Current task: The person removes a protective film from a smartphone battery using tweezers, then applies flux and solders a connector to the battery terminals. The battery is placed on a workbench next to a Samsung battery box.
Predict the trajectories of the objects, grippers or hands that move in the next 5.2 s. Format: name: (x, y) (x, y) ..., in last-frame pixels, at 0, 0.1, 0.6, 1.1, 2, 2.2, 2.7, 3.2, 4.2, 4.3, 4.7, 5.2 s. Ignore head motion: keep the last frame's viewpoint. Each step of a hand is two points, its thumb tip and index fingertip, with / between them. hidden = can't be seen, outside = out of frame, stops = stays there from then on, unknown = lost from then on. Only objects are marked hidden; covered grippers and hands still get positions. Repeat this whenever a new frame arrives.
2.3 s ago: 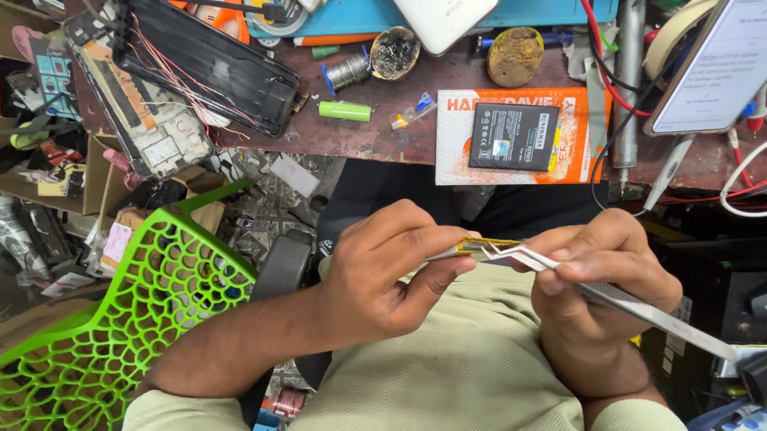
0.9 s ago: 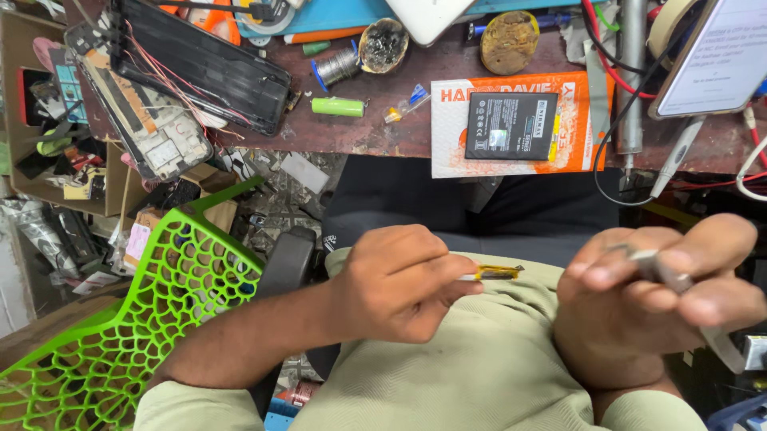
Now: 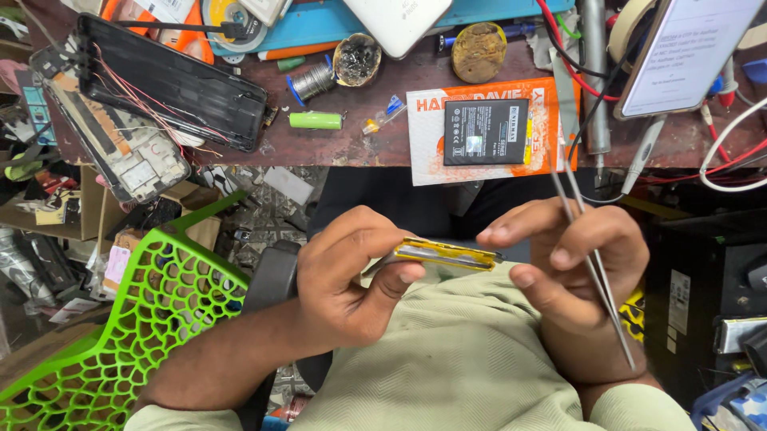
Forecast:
silver phone battery with yellow edges: (443, 257) (442, 259) (444, 256) (457, 254) (443, 249) (444, 251) (441, 241) (422, 246) (423, 290) (427, 297) (416, 310) (467, 240)
curved metal tweezers: (594, 263) (581, 259) (595, 232) (580, 252) (552, 246) (551, 251) (537, 231) (521, 234) (532, 266) (548, 291) (541, 269) (587, 316)
yellow protective tape strip: (447, 251) (445, 250) (450, 236) (461, 252) (451, 225) (452, 227) (450, 206) (410, 232) (438, 270) (439, 280) (431, 325) (480, 306)
left hand: (424, 269)/(410, 243) (421, 267)/(410, 242) (429, 264)/(423, 241) (446, 277)/(437, 254) (429, 250)/(419, 227) (429, 247)/(419, 224) (418, 222)/(429, 209) (423, 228)/(425, 224) (426, 257)/(409, 265) (429, 271)/(413, 273) (440, 328)/(419, 330) (470, 334)/(445, 303)
right hand: (515, 263)/(558, 255) (508, 259)/(553, 257) (520, 226)/(574, 223) (495, 230)/(550, 243) (499, 229)/(548, 241) (496, 218)/(548, 243) (490, 204)/(538, 220) (465, 225)/(512, 213) (460, 251)/(506, 270) (463, 265)/(508, 284) (503, 337)/(536, 255) (486, 293)/(510, 295)

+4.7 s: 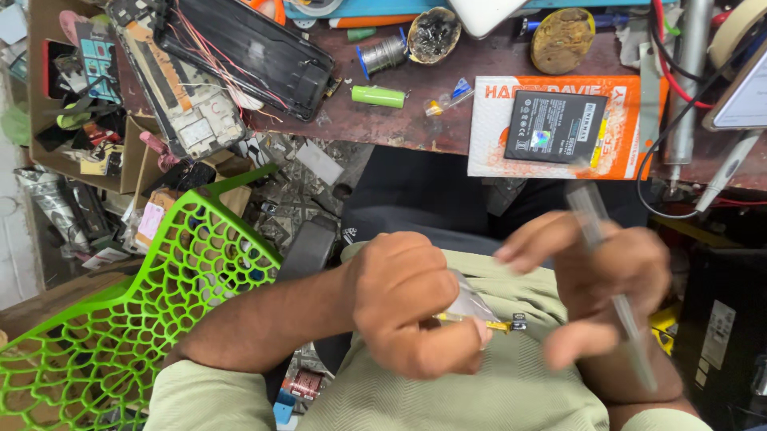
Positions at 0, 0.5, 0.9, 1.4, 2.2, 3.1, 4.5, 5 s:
silver phone battery with yellow edges: (470, 305) (527, 241) (553, 226) (548, 213) (570, 212) (552, 189) (536, 203) (500, 170)
curved metal tweezers: (611, 281) (649, 337) (655, 357) (620, 354) (569, 330) (527, 281) (504, 286) (593, 257)
yellow protective tape strip: (485, 323) (534, 311) (539, 303) (499, 268) (495, 213) (494, 174) (475, 185) (483, 179)
left hand: (491, 328)/(476, 327) (526, 339)/(506, 303) (533, 319)/(526, 289) (502, 300)/(530, 285) (492, 254)/(498, 239) (488, 212)/(477, 195) (476, 209)/(466, 187) (465, 189)/(454, 186)
right hand: (560, 346)/(604, 265) (535, 298)/(562, 304) (561, 326)/(600, 330) (554, 290)/(557, 300) (536, 287)/(540, 311) (506, 248)/(515, 274) (494, 262)/(512, 276) (489, 236)/(584, 237)

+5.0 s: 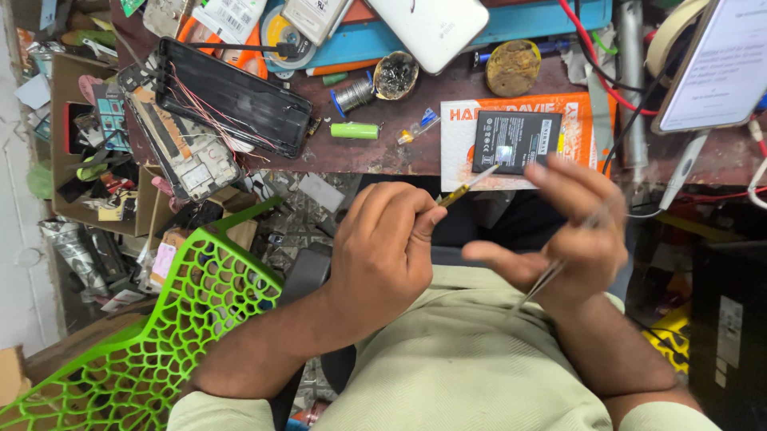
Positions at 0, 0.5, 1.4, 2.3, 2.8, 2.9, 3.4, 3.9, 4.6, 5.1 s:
silver phone battery with yellow edges: (467, 188) (479, 238) (488, 246) (491, 240) (484, 245) (483, 246) (487, 239) (477, 245) (466, 261) (468, 275)
curved metal tweezers: (561, 261) (556, 238) (544, 245) (552, 244) (539, 247) (537, 247) (545, 240) (558, 243) (564, 243) (560, 237)
yellow protective tape strip: (453, 198) (467, 210) (468, 204) (478, 202) (472, 203) (466, 204) (472, 201) (463, 216) (453, 251) (455, 264)
left hand: (438, 208)/(427, 206) (453, 227)/(440, 225) (449, 219)/(444, 216) (477, 219)/(463, 199) (464, 210)/(456, 198) (461, 209)/(452, 199) (454, 213)/(459, 196) (452, 215)/(445, 216) (450, 242)/(447, 239) (459, 253)/(458, 251)
right hand: (465, 249)/(551, 243) (486, 223)/(542, 223) (480, 221)/(533, 234) (486, 219)/(541, 232) (479, 220)/(530, 236) (477, 219)/(528, 235) (481, 215)/(534, 230) (485, 231)/(541, 232) (492, 253)/(547, 242) (497, 263)/(554, 242)

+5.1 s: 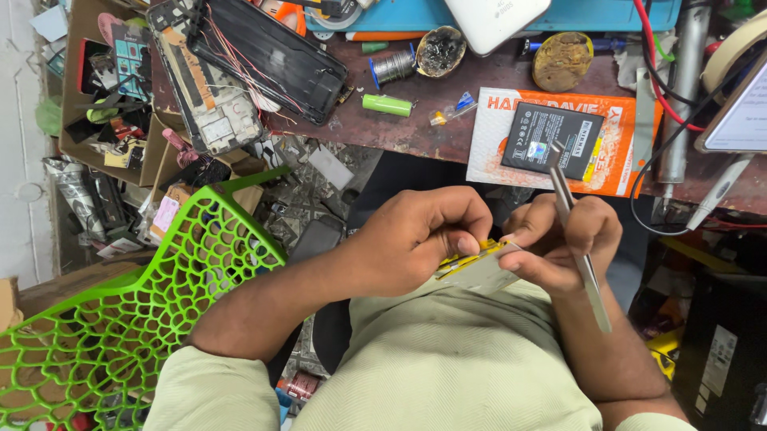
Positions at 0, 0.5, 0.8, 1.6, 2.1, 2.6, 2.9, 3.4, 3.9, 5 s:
silver phone battery with yellow edges: (479, 268) (487, 266) (488, 259) (490, 266) (492, 268) (549, 255) (570, 221) (729, 212) (676, 208) (459, 228)
curved metal tweezers: (579, 243) (589, 243) (587, 243) (567, 279) (564, 293) (668, 273) (665, 255) outside (760, 278) (617, 282)
yellow protective tape strip: (467, 256) (471, 251) (496, 231) (463, 267) (467, 268) (377, 140) (423, 194) (483, 265) (491, 264) hidden
left hand: (475, 245)/(474, 243) (481, 232)/(486, 232) (476, 235)/(486, 217) (476, 250)/(475, 258) (477, 237)/(465, 244) (372, 126)/(371, 125) (420, 177)/(440, 157) (474, 241)/(505, 227) (441, 270)/(445, 262) (478, 253)/(457, 274)
right hand: (510, 261)/(571, 247) (518, 252)/(581, 243) (513, 247)/(576, 243) (484, 269)/(550, 280) (483, 265)/(547, 289) (584, 246)/(648, 279) (613, 207)/(661, 247) outside (737, 200)/outside (549, 270)/(602, 265)

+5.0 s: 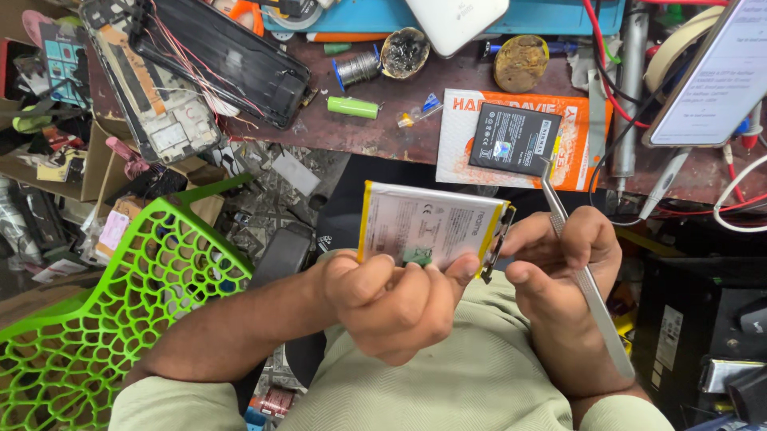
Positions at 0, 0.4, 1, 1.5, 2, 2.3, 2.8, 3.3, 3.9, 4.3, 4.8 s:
silver phone battery with yellow edges: (431, 230) (439, 219) (436, 221) (443, 223) (485, 230) (484, 237) (467, 221) (464, 218) (480, 216) (475, 212) (493, 191)
curved metal tweezers: (581, 273) (577, 270) (592, 254) (577, 255) (585, 265) (591, 260) (596, 252) (612, 239) (583, 135) (600, 116) (607, 103)
left hand: (451, 253)/(431, 275) (457, 249)/(432, 268) (460, 244)/(443, 258) (464, 248)/(450, 261) (472, 255)/(494, 213) (473, 251)/(499, 193) (450, 248)/(480, 178) (447, 247)/(465, 174) (450, 243)/(482, 185) (450, 241)/(477, 179) (477, 226)/(497, 151)
right hand: (518, 266)/(566, 258) (498, 255)/(554, 248) (521, 237)/(571, 228) (509, 233)/(557, 231) (515, 243)/(568, 240) (518, 240)/(574, 231) (522, 246)/(576, 231) (555, 210)/(592, 207) (543, 108)/(559, 78) (546, 83)/(549, 69) (551, 81)/(556, 65)

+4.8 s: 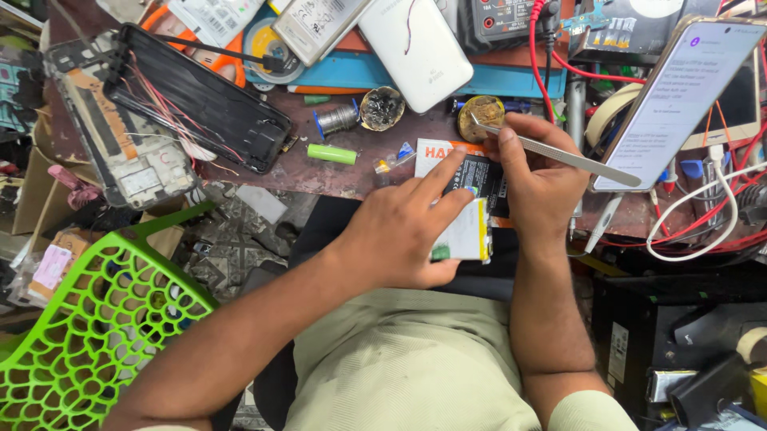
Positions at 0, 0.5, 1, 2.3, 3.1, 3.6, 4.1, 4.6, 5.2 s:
silver phone battery with yellow edges: (461, 231) (463, 216) (465, 215) (465, 215) (462, 213) (457, 203) (460, 207) stops
curved metal tweezers: (555, 153) (560, 152) (576, 109) (570, 109) (628, 201) (620, 234) (610, 226) (613, 276) (623, 258)
left hand: (448, 263)/(464, 195) (453, 249)/(465, 180) (451, 248)/(469, 180) (450, 247)/(469, 179) (456, 242)/(460, 173) (450, 228)/(451, 158) (453, 235)/(452, 163) stops
right hand: (507, 133)/(511, 119) (503, 139)/(513, 128) (511, 92)/(534, 102) (504, 97)/(530, 101) (587, 199)/(600, 192) (582, 234)/(595, 220) (572, 230)/(585, 218) (565, 275)/(597, 259) (582, 262)/(637, 241)

